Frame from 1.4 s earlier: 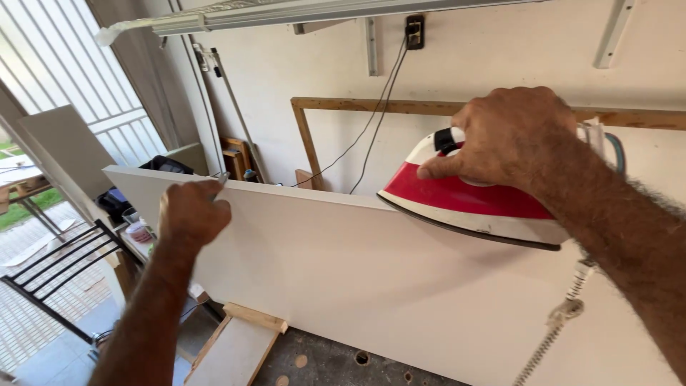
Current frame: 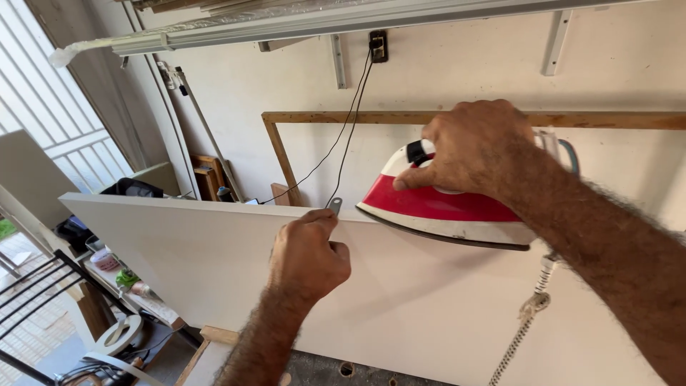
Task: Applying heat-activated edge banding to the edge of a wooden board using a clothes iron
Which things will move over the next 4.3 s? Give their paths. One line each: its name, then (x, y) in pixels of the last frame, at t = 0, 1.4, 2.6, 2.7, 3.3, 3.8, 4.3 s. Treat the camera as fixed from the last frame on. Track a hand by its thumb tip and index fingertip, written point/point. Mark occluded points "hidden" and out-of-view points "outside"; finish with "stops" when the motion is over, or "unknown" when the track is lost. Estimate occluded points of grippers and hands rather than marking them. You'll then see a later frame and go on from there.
red and white clothes iron: (461, 202) (605, 207) outside outside outside outside outside
small flat gray metal tool: (333, 208) (355, 205) (478, 226) (511, 231) (599, 227) (482, 223) (532, 231)
left hand: (330, 247)/(335, 219) (344, 238)/(360, 204) (473, 268)/(477, 237) (508, 277)/(508, 242) (610, 271)/(593, 238) (479, 255)/(478, 238) (527, 273)/(527, 247)
right hand: (392, 189)/(443, 164) (529, 187)/(578, 164) (624, 199)/(675, 171) (660, 203)/outside outside outside outside

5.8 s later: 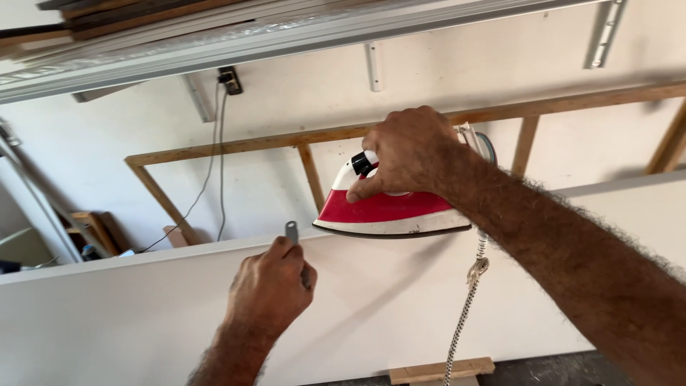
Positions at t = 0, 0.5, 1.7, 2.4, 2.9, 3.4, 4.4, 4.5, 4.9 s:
red and white clothes iron: (402, 204) (504, 183) (478, 194) (384, 211) (566, 177) outside (654, 167) (630, 171) (540, 183)
small flat gray metal tool: (292, 234) (347, 222) (211, 244) (212, 244) (315, 225) (474, 201) (352, 223) stops
left hand: (303, 265)/(297, 260) (368, 256)/(355, 243) (222, 274)/(214, 275) (215, 275)/(215, 271) (324, 257)/(318, 252) (492, 234)/(479, 231) (357, 253)/(355, 250) stops
right hand: (343, 203)/(388, 171) (447, 179)/(482, 146) (424, 192)/(451, 140) (331, 211)/(371, 175) (505, 173)/(536, 145) (642, 150)/(661, 118) (601, 165)/(603, 127) (577, 171)/(579, 127) (492, 187)/(507, 151)

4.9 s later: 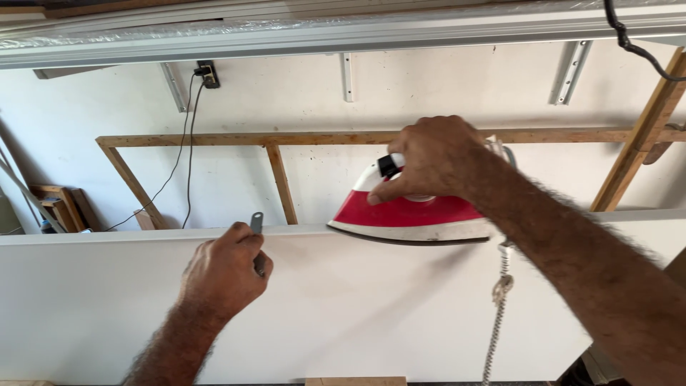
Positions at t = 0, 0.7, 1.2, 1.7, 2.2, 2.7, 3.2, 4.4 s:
red and white clothes iron: (418, 209) (478, 210) (653, 207) (680, 206) (675, 206) (670, 206) (675, 207) (608, 207)
small flat gray metal tool: (256, 225) (246, 226) (355, 224) (496, 219) (476, 217) (280, 234) (445, 220) (395, 217)
left hand: (256, 256)/(257, 251) (239, 246)/(247, 238) (357, 253)/(361, 251) (522, 257)/(505, 247) (493, 254)/(480, 250) (285, 267)/(282, 252) (459, 254)/(447, 250) (391, 240)/(396, 226)
right hand: (366, 207)/(399, 174) (429, 202)/(465, 172) (594, 192)/(623, 166) (623, 192)/(654, 157) (621, 190)/(641, 142) (616, 189)/(631, 147) (618, 193)/(645, 154) (560, 205)/(594, 172)

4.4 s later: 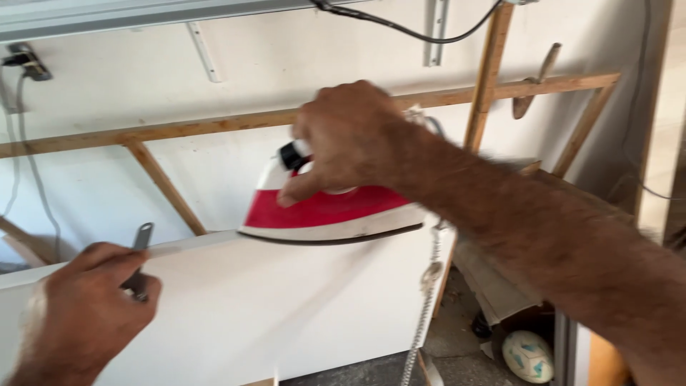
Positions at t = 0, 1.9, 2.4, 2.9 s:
red and white clothes iron: (338, 204) hidden hidden outside
small flat gray metal tool: (141, 240) (426, 187) (326, 193) (203, 227)
left hand: (134, 271)/(144, 251) (444, 239)/(437, 231) (348, 234)/(348, 215) (213, 263)/(210, 248)

